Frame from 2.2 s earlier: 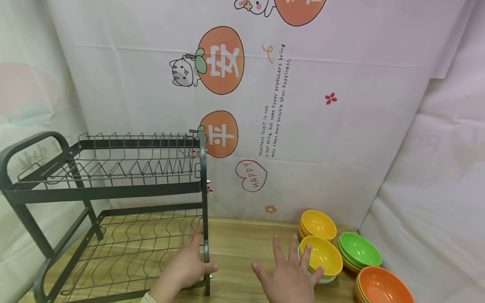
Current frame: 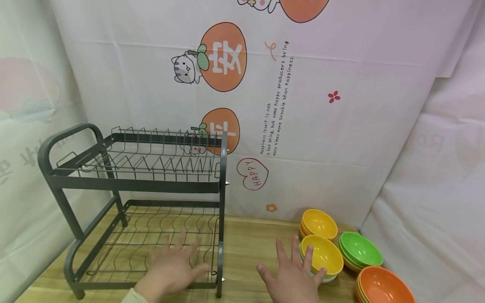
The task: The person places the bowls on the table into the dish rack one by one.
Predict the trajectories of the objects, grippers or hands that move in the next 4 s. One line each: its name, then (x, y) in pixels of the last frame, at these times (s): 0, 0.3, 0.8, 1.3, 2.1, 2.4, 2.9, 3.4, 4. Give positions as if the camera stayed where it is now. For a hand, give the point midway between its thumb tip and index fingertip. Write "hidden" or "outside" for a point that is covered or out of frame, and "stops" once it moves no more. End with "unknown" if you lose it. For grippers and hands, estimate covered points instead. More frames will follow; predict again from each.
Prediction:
black two-tier dish rack: (147, 202) (147, 202) (152, 202) (167, 203) (177, 203) (188, 203) (199, 202) stops
left hand: (211, 252) (203, 259) (210, 263) (225, 265) (217, 270) (226, 271) (232, 266) (133, 240) (137, 239)

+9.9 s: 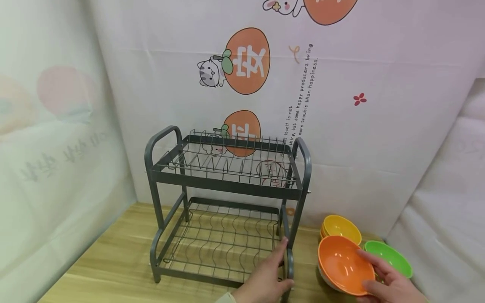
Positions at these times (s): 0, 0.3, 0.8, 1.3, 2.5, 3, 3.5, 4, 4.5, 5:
orange plastic bowl: (346, 265) (331, 262) (319, 264) (298, 267) (244, 236) (246, 225) (256, 220) (263, 218) stops
left hand: (297, 258) (296, 258) (286, 246) (285, 254) (237, 230) (249, 219) (267, 213) (273, 211) stops
right hand: (362, 266) (346, 263) (335, 263) (315, 268) (294, 242) stops

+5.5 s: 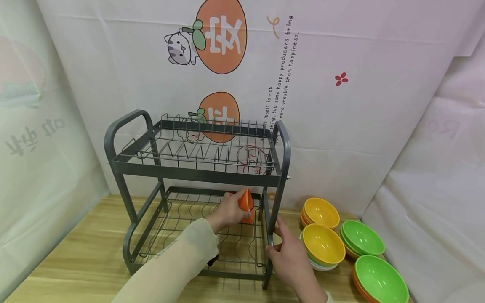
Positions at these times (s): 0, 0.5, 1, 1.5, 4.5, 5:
left hand: (254, 200) (256, 207) (278, 234) (278, 240) stops
right hand: (274, 229) (273, 229) (280, 232) (313, 225) unknown

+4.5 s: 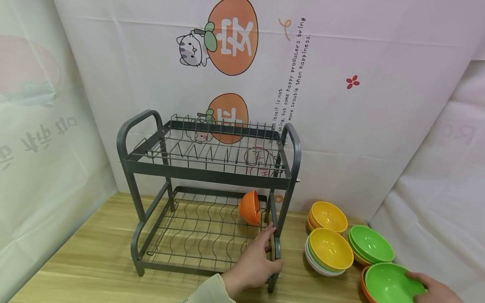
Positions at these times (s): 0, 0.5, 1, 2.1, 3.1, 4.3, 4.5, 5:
green plastic bowl: hidden hidden hidden (316, 261) (280, 264) (231, 232) (225, 225) (221, 214)
left hand: (285, 244) (285, 244) (285, 244) (285, 242) (270, 253) (232, 223) (227, 218) (231, 206)

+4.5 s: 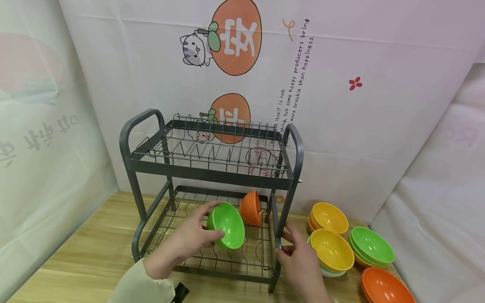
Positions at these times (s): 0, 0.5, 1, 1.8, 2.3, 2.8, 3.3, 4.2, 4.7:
green plastic bowl: (227, 225) (223, 214) (229, 208) (239, 206) (241, 208) (240, 208) stops
left hand: (229, 218) (232, 206) (241, 200) (252, 200) (254, 201) (251, 200) (246, 199) (283, 235) (286, 241)
right hand: (286, 235) (285, 235) (285, 235) (284, 235) (284, 235) (284, 235) (284, 235) (291, 236) (303, 234)

